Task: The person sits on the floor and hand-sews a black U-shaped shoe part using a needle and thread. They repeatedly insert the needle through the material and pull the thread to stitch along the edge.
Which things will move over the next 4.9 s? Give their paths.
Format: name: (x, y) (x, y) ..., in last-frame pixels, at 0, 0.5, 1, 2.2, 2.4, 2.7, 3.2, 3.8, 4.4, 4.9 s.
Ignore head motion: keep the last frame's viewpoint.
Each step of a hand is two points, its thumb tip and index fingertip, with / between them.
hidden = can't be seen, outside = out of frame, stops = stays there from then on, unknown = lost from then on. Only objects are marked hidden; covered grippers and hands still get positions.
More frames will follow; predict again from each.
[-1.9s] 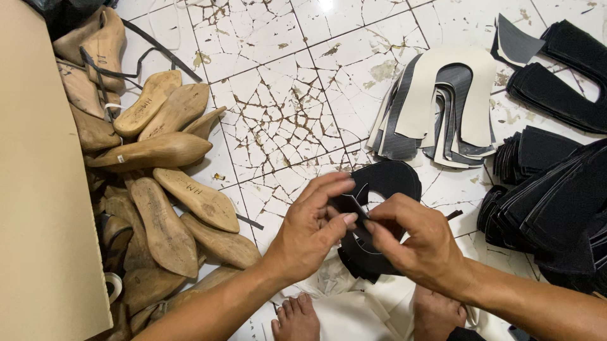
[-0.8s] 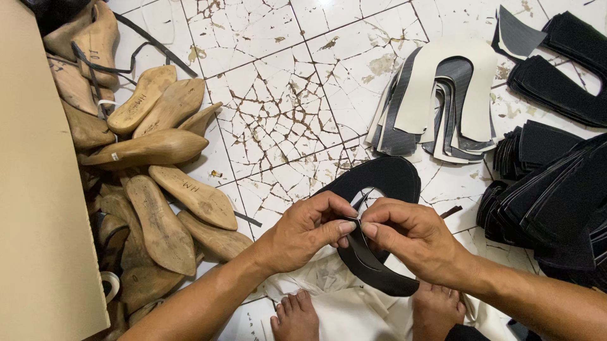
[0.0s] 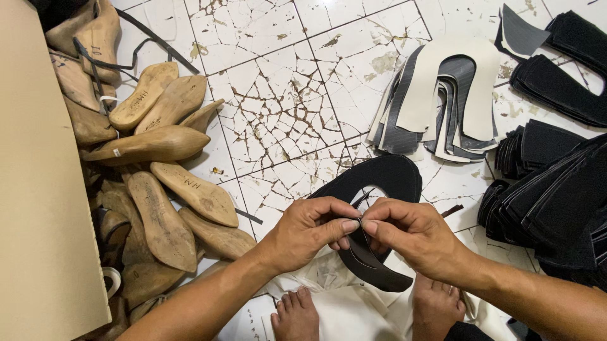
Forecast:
black U-shaped shoe upper piece: (368, 260) (369, 260) (370, 259) (367, 247) (363, 241) (359, 238) (369, 235) (369, 242) (370, 236) (369, 236)
left hand: (350, 225)/(359, 221) (352, 224)/(358, 221) (353, 225)/(359, 221) (357, 228)/(364, 213) (350, 227)/(344, 185) (346, 225)/(344, 194) (363, 243)/(367, 238) (361, 236)/(363, 231) (364, 212)/(361, 215) (366, 208)/(363, 211)
right hand: (370, 227)/(362, 233) (371, 226)/(364, 234) (372, 226)/(364, 234) (382, 233)/(382, 235) (389, 237)/(387, 232) (387, 243)/(386, 237) (381, 242)/(383, 235) (379, 237)/(379, 231) (375, 210)/(380, 209) (376, 211)/(380, 212)

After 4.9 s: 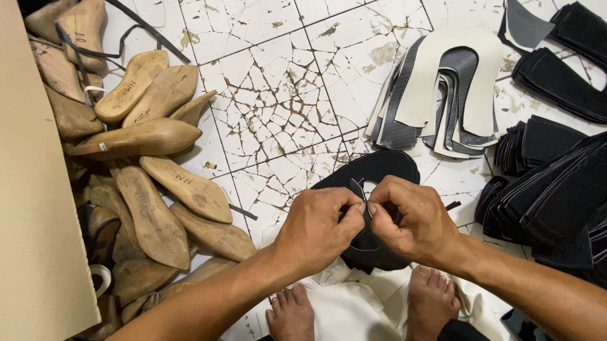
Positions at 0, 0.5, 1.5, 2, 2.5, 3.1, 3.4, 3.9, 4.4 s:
black U-shaped shoe upper piece: (366, 235) (366, 244) (365, 243) (365, 245) (361, 243) (356, 243) (356, 241) (355, 243) (353, 222)
left hand: (363, 207)/(360, 209) (358, 214)/(357, 215) (357, 217)/(351, 219) (352, 225)/(353, 226) (351, 221)/(352, 222) (349, 230)/(349, 232) (353, 233)/(354, 231) (353, 237)/(353, 237) (341, 210)/(344, 215)
right hand: (374, 209)/(377, 210) (375, 215)/(377, 213) (375, 215)/(374, 214) (375, 220)/(373, 222) (373, 219)/(364, 216) (366, 228)/(364, 221) (369, 233)/(366, 222) (372, 235)/(368, 227) (364, 243)/(362, 214)

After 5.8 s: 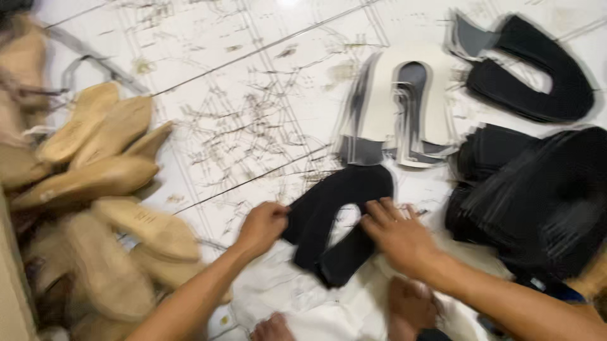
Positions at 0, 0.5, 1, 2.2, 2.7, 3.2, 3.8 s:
black U-shaped shoe upper piece: (349, 204) (376, 195) stops
black U-shaped shoe upper piece: (560, 185) (560, 185) (558, 182) (351, 229) (344, 219) stops
left hand: (282, 220)/(285, 209) (262, 236)/(260, 223) (284, 242)/(281, 225) (340, 218)/(345, 210) (341, 232)/(342, 223) (342, 239)/(343, 230) (344, 242)/(344, 235)
right hand: (387, 248)/(361, 218) (508, 224)/(514, 209) (511, 236)/(506, 214) (369, 226)/(358, 227) (362, 227)/(352, 233) (363, 233)/(353, 240) (365, 235)/(357, 243)

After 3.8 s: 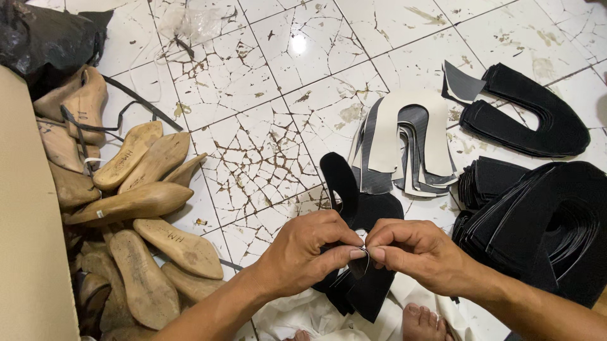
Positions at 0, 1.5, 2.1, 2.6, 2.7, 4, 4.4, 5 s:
black U-shaped shoe upper piece: (358, 243) (362, 246) (364, 245) (366, 244) (366, 244) (366, 243) (371, 245) (371, 251)
right hand: (376, 253)/(369, 261) (379, 257)/(374, 262) (378, 257)/(374, 254) (380, 255)/(379, 258) (379, 255)/(380, 260) (382, 251)/(382, 257) (378, 244)/(379, 243) (373, 253)/(374, 248)

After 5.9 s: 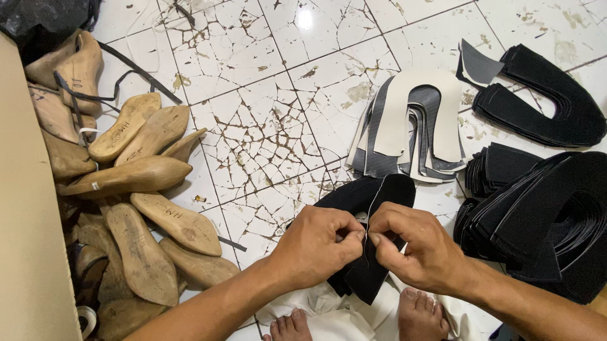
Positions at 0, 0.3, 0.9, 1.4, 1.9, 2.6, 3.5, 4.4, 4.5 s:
black U-shaped shoe upper piece: (373, 237) (374, 238) (359, 254) (364, 266) (368, 264) (362, 269) stops
left hand: (362, 239)/(360, 240) (363, 245)/(362, 242) (343, 212)/(356, 201) (358, 235)/(372, 224) (348, 224)/(348, 216) (349, 237)/(351, 232) (353, 236)/(356, 233) stops
right hand: (378, 243)/(378, 236) (380, 242)/(379, 236) (377, 221)/(369, 221) (374, 215)/(366, 220) (362, 240)/(358, 229) (369, 236)/(359, 243) (372, 235)/(362, 243) stops

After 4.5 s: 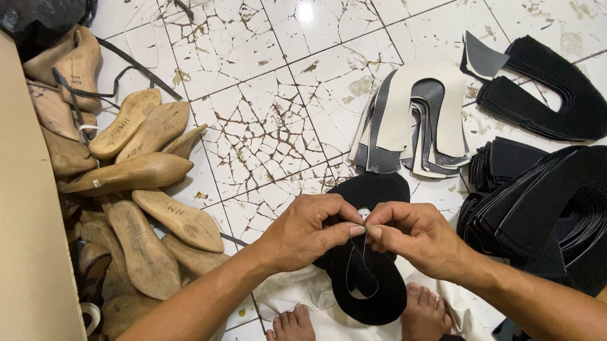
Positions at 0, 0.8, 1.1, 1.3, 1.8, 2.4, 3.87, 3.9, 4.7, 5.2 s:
black U-shaped shoe upper piece: (366, 267) (363, 260) (362, 252) (367, 248) stops
left hand: (358, 232)/(359, 226) (361, 229)/(359, 223) (363, 221)/(353, 204) (359, 229)/(356, 224) (365, 223)/(364, 222) (363, 223)/(364, 220) (363, 233)/(358, 230) (362, 232)/(359, 229) (360, 233)/(352, 230) (362, 237)/(351, 235)
right hand: (376, 231)/(368, 238) (377, 229)/(376, 236) (382, 229)/(381, 235) (382, 223)/(381, 229) (379, 223)/(378, 223) (377, 222)/(375, 222) (376, 228)/(377, 229) stops

